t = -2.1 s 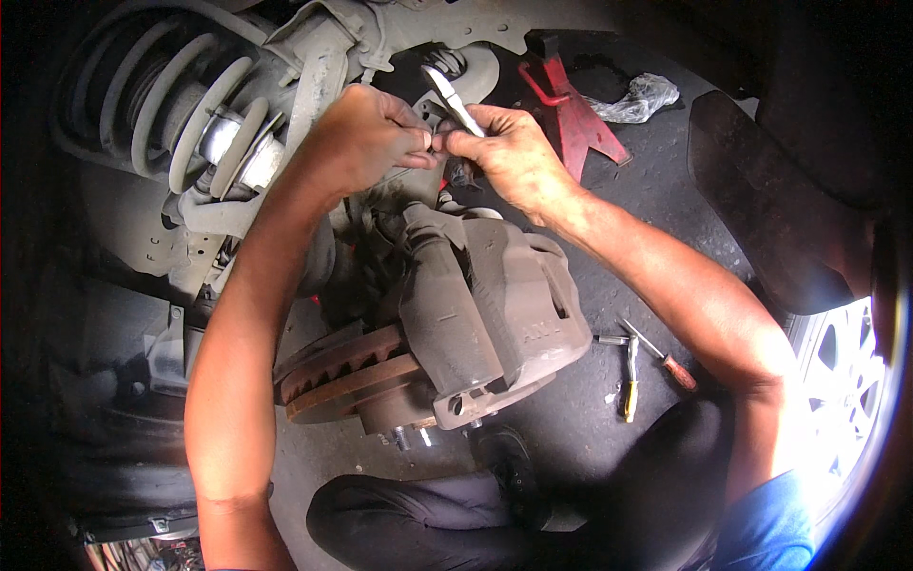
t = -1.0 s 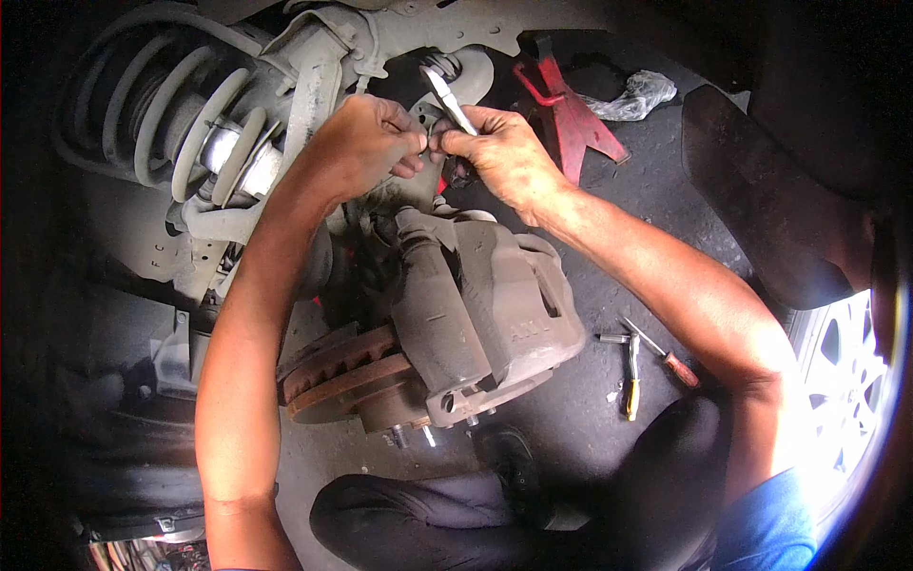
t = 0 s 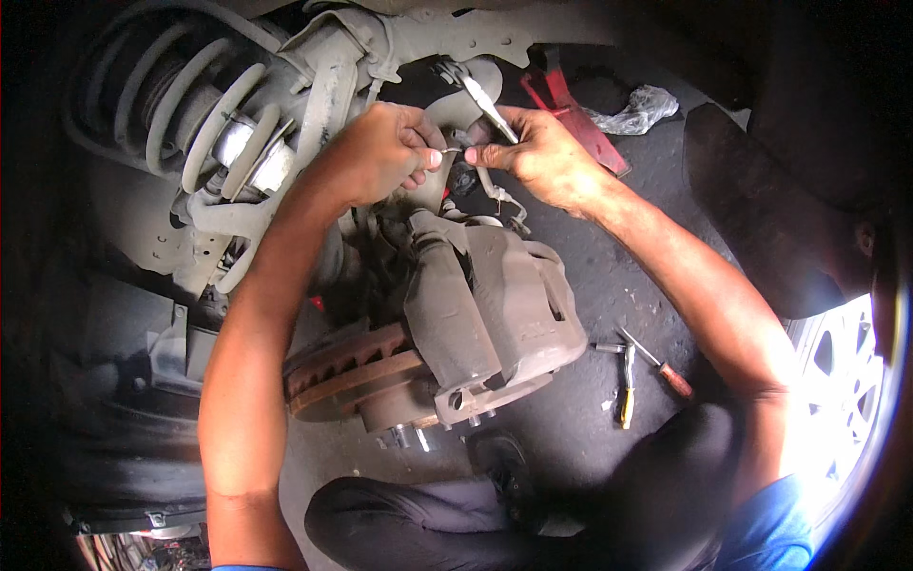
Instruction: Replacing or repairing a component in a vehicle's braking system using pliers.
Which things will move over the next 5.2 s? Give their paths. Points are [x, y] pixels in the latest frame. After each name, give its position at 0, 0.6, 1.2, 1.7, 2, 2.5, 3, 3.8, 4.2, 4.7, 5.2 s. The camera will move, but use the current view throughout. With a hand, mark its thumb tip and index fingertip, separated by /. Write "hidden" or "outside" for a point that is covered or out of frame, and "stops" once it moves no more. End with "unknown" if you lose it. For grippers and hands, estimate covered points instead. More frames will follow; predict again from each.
metal cutting pliers: [484, 104] [508, 119] [504, 127] [517, 124] [510, 141] [491, 102] [490, 122] [488, 106] [499, 130] [492, 139] [493, 136]
grey sensor cable with metal bracket: [465, 150] [481, 170] [493, 171] [506, 162] [496, 179] [481, 146] [478, 160] [463, 138] [455, 132] [461, 143] [465, 141]
left hand: [443, 158]/[438, 151] [228, 277]/[227, 278] [601, 266]/[584, 255] [556, 218]/[534, 211] [575, 236]/[564, 211] [547, 287]/[539, 252] [613, 421]/[600, 404] [445, 145]/[445, 147] [446, 135]/[439, 137] [451, 141]/[443, 140] [447, 142]/[436, 137]
right hand: [467, 153]/[473, 147] [488, 162]/[488, 158] [494, 170]/[503, 164] [516, 161]/[519, 143] [497, 173]/[510, 163] [484, 136]/[495, 145] [488, 149]/[488, 150] [472, 124]/[468, 130] [492, 143]/[503, 117] [510, 156]/[528, 131] [512, 161]/[523, 142]

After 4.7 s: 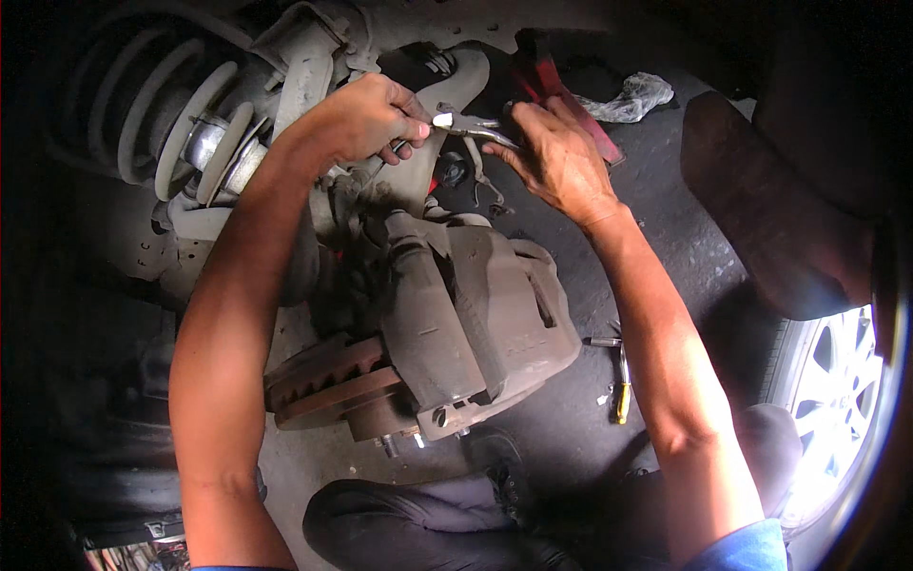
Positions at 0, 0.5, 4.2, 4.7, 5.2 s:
right hand: [497, 147]/[516, 120] [500, 152]/[511, 131] [635, 266]/[648, 247] [628, 265]/[630, 213] [638, 278]/[639, 205]

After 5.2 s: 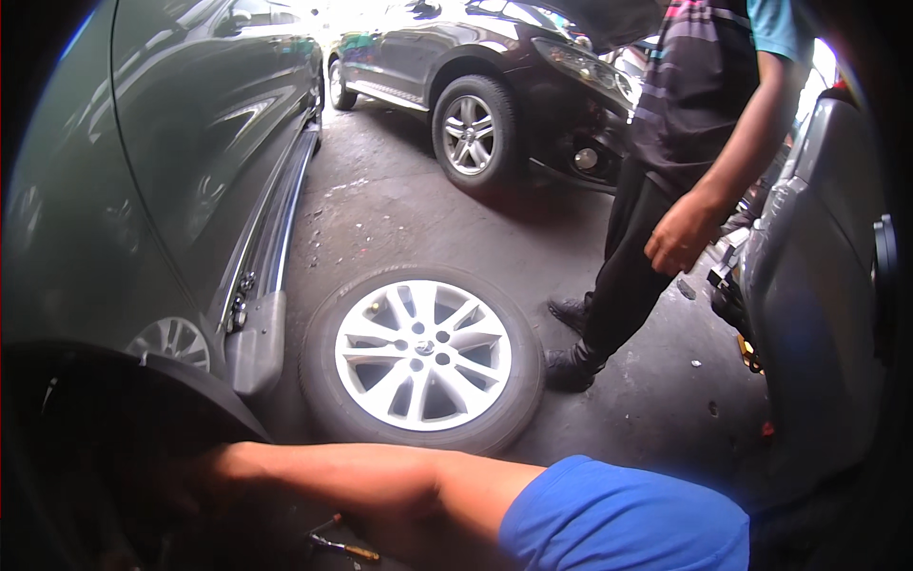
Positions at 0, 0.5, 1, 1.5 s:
grey sensor cable with metal bracket: hidden hidden [141, 548] [138, 568]
left hand: [141, 570]/[138, 565] [148, 568]/[144, 562] [113, 561]/[121, 557] unknown
right hand: [220, 524]/[187, 501] [222, 510]/[224, 495] [160, 529]/[159, 517] [167, 550]/[163, 542]

